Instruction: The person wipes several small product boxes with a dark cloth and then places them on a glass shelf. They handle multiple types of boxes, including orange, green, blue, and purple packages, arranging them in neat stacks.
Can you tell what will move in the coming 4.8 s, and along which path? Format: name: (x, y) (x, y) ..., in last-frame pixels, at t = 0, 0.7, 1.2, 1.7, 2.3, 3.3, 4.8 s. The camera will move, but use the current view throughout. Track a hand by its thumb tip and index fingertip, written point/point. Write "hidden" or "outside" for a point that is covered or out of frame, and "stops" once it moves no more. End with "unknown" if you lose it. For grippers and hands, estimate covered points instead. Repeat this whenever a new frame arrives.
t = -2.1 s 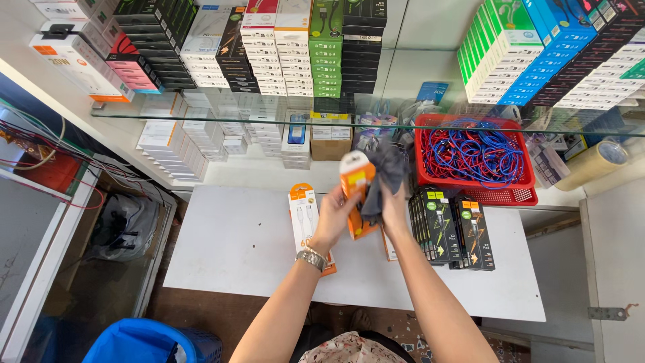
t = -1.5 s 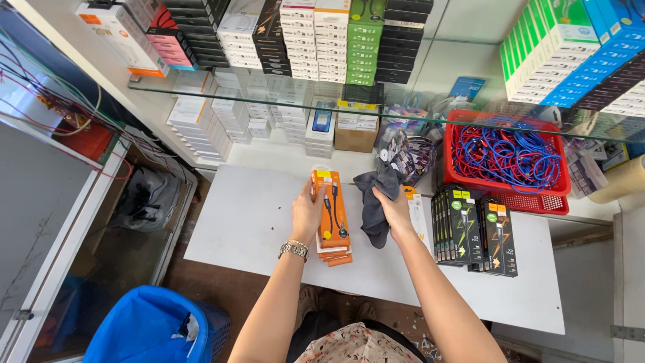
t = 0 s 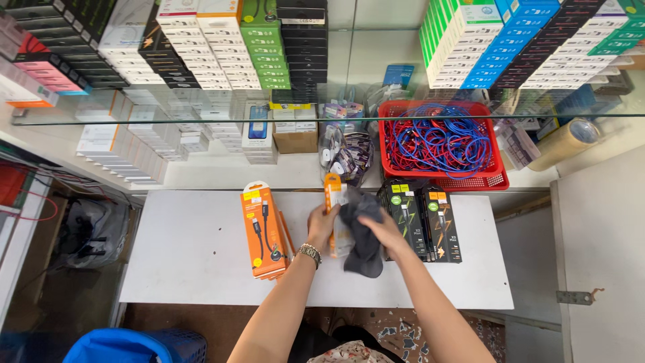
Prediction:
dark grey cloth: (363, 232) (338, 185) (341, 220) (330, 235) stops
white and orange 60W cable boxes: (337, 215) (305, 232) (253, 236) (225, 247) (223, 242) (202, 229) (222, 254)
left hand: (339, 207)/(339, 204) (325, 215)/(320, 196) (276, 198)/(257, 179) (245, 213)/(229, 202) (244, 208)/(262, 210) (248, 208)/(245, 195) (250, 221)/(262, 226)
right hand: (361, 217)/(368, 205) (332, 186)/(350, 161) (331, 218)/(349, 198) (284, 204)/(286, 197) (253, 226)/(259, 227) (250, 224)/(259, 193) (261, 234)/(275, 234)

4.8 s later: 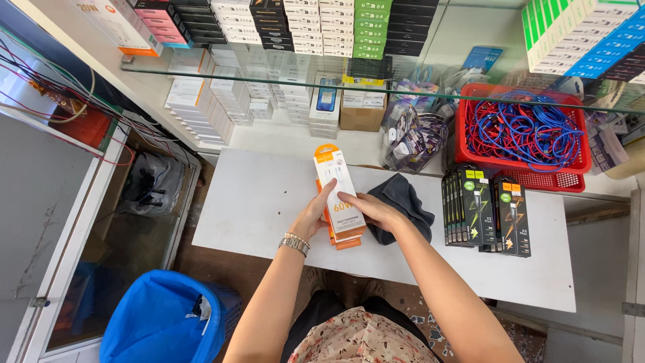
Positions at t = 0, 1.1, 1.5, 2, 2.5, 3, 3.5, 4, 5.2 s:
white and orange 60W cable boxes: (339, 194) (352, 149) (394, 134) (459, 59) (450, 33) (447, 13) (457, 9) (450, 34) (450, 34)
orange cable boxes: (348, 242) (348, 242) (348, 242) (348, 242) (348, 242) (348, 242) (348, 242) (348, 242) (332, 186)
left hand: (332, 181)/(336, 190) (355, 158)/(330, 147) (387, 136)/(374, 131) (442, 82)/(427, 77) (433, 75)/(427, 60) (429, 57)/(422, 48) (427, 57)/(424, 57) (360, 112)/(358, 112) (360, 198)/(345, 198)
right hand: (341, 194)/(346, 199) (364, 158)/(353, 161) (404, 151)/(396, 145) (462, 74)/(455, 76) (445, 50)/(460, 44) (447, 26)/(461, 11) (444, 51)/(453, 31) (407, 111)/(403, 107) (359, 186)/(353, 196)

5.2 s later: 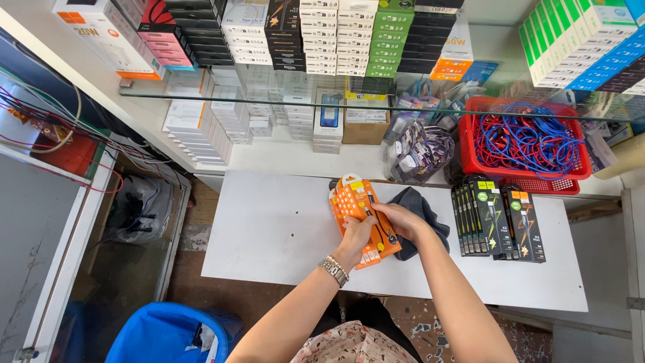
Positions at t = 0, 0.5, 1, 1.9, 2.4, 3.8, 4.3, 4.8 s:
orange cable boxes: (364, 217) (371, 214) (380, 203) (489, 74) (476, 17) (469, 27) stops
left hand: (375, 217)/(357, 216) (379, 217)/(365, 215) (390, 213)/(371, 196) (469, 103)/(452, 74) (459, 53)/(438, 51) (447, 75)/(453, 74) (377, 118)/(384, 116) (335, 197)/(318, 199)
right hand: (373, 204)/(366, 214) (375, 203)/(369, 211) (385, 191)/(376, 197) (491, 104)/(485, 90) (475, 35)/(469, 44) (499, 43)/(493, 42) (473, 92)/(457, 88) (365, 202)/(362, 205)

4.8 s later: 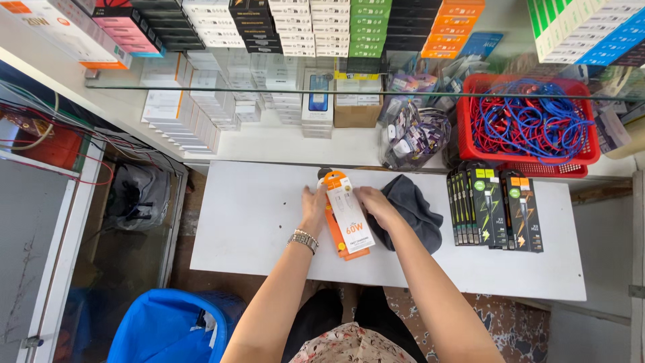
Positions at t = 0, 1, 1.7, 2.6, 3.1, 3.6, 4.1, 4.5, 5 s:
white and orange 60W cable boxes: (347, 214) (343, 187) (405, 144) outside outside outside outside outside outside
left hand: (326, 184)/(309, 185) (338, 208)/(323, 170) (389, 173)/(378, 127) (461, 2)/outside outside (467, 20)/outside (482, 6)/outside (481, 9)/outside (475, 13)/outside
right hand: (357, 190)/(355, 191) (341, 210)/(353, 177) (399, 183)/(407, 145) outside outside outside outside outside outside

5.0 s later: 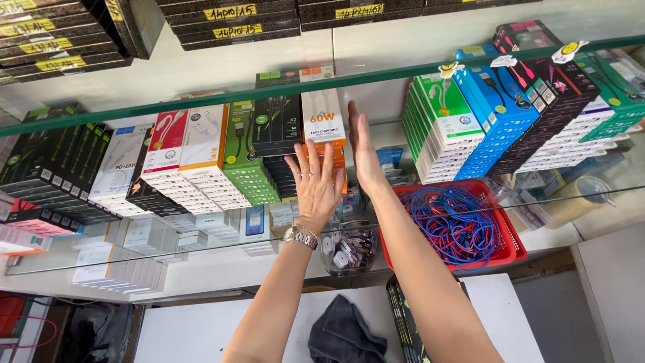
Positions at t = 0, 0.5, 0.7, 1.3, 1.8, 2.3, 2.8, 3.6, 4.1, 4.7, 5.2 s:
white and orange 60W cable boxes: (322, 111) (325, 130) stops
black cable boxes with green labels: (405, 321) (405, 321) (405, 321) (405, 321) (405, 321) (405, 321) (405, 321) (418, 310) (409, 316) (293, 328) (239, 333)
left hand: (341, 173)/(327, 147) (340, 183)/(312, 156) (340, 191)/(312, 160) (366, 264)/(364, 248) (379, 322)/(377, 304) (355, 340)/(347, 320) (444, 275)/(433, 258) (401, 279)/(375, 277) (405, 317)/(405, 320) (286, 333)/(295, 329) (224, 338)/(243, 337)
right hand: (362, 119)/(351, 104) (353, 158)/(363, 132) (351, 165)/(355, 143) (368, 242)/(359, 238) (389, 301)/(380, 294) (401, 336)/(391, 328) (461, 284)/(447, 275) (430, 280)/(422, 278) (413, 304)/(405, 311) (297, 319)/(293, 327) (242, 326)/(246, 329)

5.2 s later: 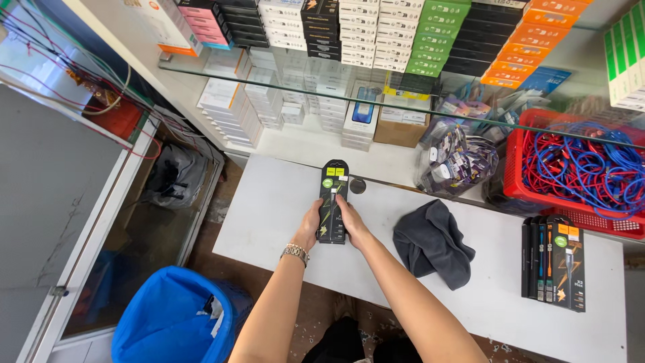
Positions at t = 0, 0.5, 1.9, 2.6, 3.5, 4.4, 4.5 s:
dark grey cloth: (433, 243) (433, 243) (433, 243) (433, 243) (476, 264) (614, 326) (614, 326)
black cable boxes with orange labels: (554, 263) (554, 263) (524, 255) (379, 198) (377, 210) stops
left hand: (320, 200)/(333, 207) (403, 203)/(400, 192) (512, 261)/(502, 264) (372, 213)/(355, 201) (446, 234)/(439, 217) (614, 150)/(600, 126) (614, 136)/(601, 112)
right hand: (339, 196)/(335, 203) (406, 194)/(397, 195) (533, 262)/(523, 267) (381, 208)/(379, 210) (457, 258)/(446, 235) outside outside

